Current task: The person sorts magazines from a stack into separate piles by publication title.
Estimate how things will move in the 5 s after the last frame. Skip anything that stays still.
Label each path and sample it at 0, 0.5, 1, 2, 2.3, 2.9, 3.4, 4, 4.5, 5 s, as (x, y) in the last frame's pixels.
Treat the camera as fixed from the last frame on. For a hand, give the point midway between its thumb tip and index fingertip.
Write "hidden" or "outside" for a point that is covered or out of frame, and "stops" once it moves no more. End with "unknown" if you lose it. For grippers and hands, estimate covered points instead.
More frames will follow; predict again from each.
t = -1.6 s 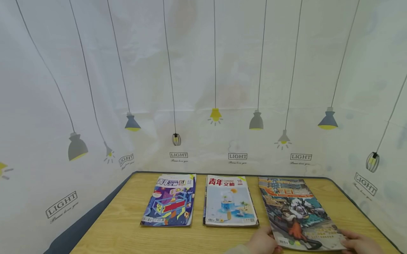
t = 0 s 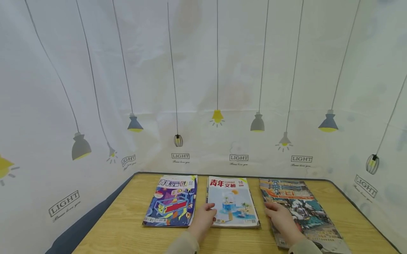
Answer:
light blue magazine with red title: (231, 200) (231, 201) (230, 201) (231, 209) (231, 209) (231, 209) (229, 206) (207, 201) (183, 202) (175, 205)
left hand: (215, 203) (209, 208) (209, 212) (208, 221) (207, 221) (208, 219) (205, 217) (185, 212) (161, 214) (152, 215)
right hand: (262, 202) (253, 211) (252, 213) (253, 223) (254, 223) (254, 223) (254, 222) (230, 214) (206, 213) (197, 215)

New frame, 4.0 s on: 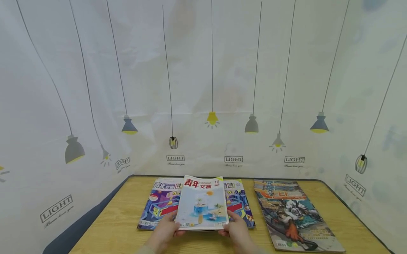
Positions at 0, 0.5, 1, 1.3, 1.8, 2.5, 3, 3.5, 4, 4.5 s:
light blue magazine with red title: (203, 202) (178, 204) (170, 207) (168, 208) stops
left hand: (180, 214) (156, 217) (147, 218) (144, 219) (143, 218) (185, 209) (207, 208) (208, 213) (206, 216) (208, 212)
right hand: (225, 216) (202, 215) (192, 217) (188, 220) (188, 224) (217, 213) (240, 208) (246, 213) stops

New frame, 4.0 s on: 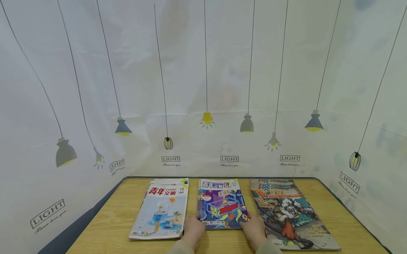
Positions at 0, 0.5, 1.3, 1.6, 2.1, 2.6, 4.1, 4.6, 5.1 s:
purple illustrated magazine: (222, 203) (222, 203) (222, 211) (222, 212) (222, 212) (218, 208) (165, 209) (162, 214) (161, 215)
left hand: (202, 216) (204, 212) (200, 223) (199, 224) (199, 224) (194, 220) (142, 225) (136, 227) (135, 226)
right hand: (243, 214) (243, 215) (245, 220) (245, 222) (247, 224) (243, 221) (188, 218) (180, 227) (185, 229)

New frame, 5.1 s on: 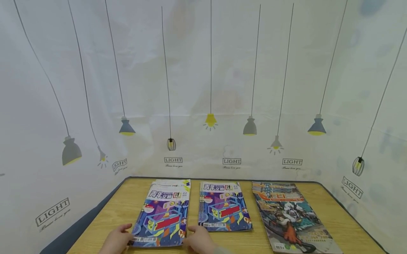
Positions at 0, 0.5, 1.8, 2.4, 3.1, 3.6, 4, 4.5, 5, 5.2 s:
purple illustrated magazine: (224, 206) (224, 206) (224, 206) (224, 206) (224, 206) (224, 208) (224, 213) stops
left hand: (137, 226) (166, 215) (204, 216) (204, 219) (203, 216) (203, 219) (201, 225) stops
right hand: (187, 230) (204, 222) (245, 214) (245, 216) (246, 217) (247, 219) (246, 224) (248, 224) (249, 227) (249, 228)

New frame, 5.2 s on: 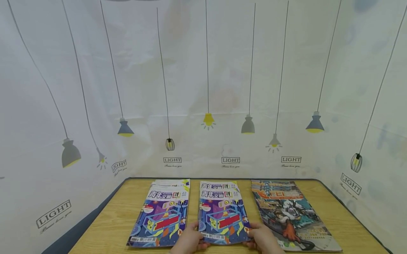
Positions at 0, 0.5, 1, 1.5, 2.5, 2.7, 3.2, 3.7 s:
purple illustrated magazine: (223, 214) (223, 212) (208, 209) (181, 211) (162, 220) stops
left hand: (201, 226) (199, 223) (186, 220) (158, 225) (137, 231) (137, 233) (149, 222) (188, 213)
right hand: (248, 227) (247, 225) (236, 223) (209, 221) (183, 231) (183, 232) (195, 228) (223, 217)

